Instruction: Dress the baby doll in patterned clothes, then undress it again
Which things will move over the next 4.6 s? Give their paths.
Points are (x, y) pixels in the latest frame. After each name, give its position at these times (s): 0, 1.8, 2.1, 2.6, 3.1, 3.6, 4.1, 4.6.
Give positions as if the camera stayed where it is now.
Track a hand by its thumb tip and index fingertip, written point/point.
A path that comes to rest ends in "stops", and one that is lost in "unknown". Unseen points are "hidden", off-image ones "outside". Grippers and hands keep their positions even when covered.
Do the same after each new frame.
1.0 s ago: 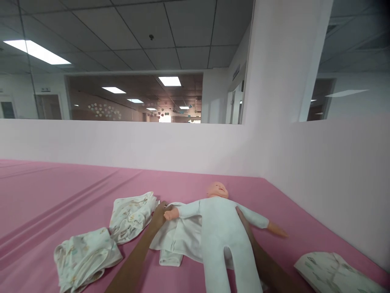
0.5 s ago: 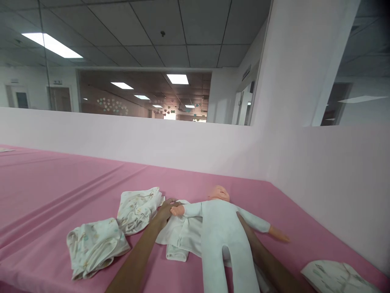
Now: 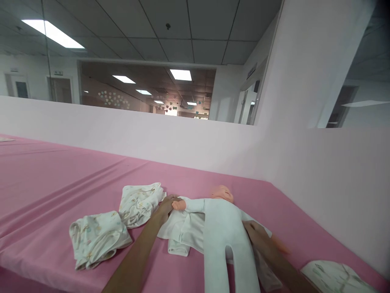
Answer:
baby doll with white cloth body: (224, 226) (224, 225) (224, 226) (223, 223) (234, 224) (223, 226) (223, 226) (226, 222)
white patterned long-sleeved baby shirt: (186, 229) (187, 217) (197, 202) (197, 217) (253, 243) (246, 242) (244, 243) (246, 247)
left hand: (184, 201)/(181, 200) (209, 205)/(215, 199) (205, 230)/(211, 219) (182, 221)/(181, 228) (247, 204)/(247, 201) (252, 227)/(250, 216) (248, 217)/(247, 212) (280, 226)/(273, 219)
right hand: (244, 221)/(238, 225) (203, 194)/(201, 194) (208, 190)/(202, 192) (227, 203)/(224, 206) (273, 268)/(279, 276) (302, 246)/(304, 252) (270, 219)/(270, 219) (252, 223)/(254, 222)

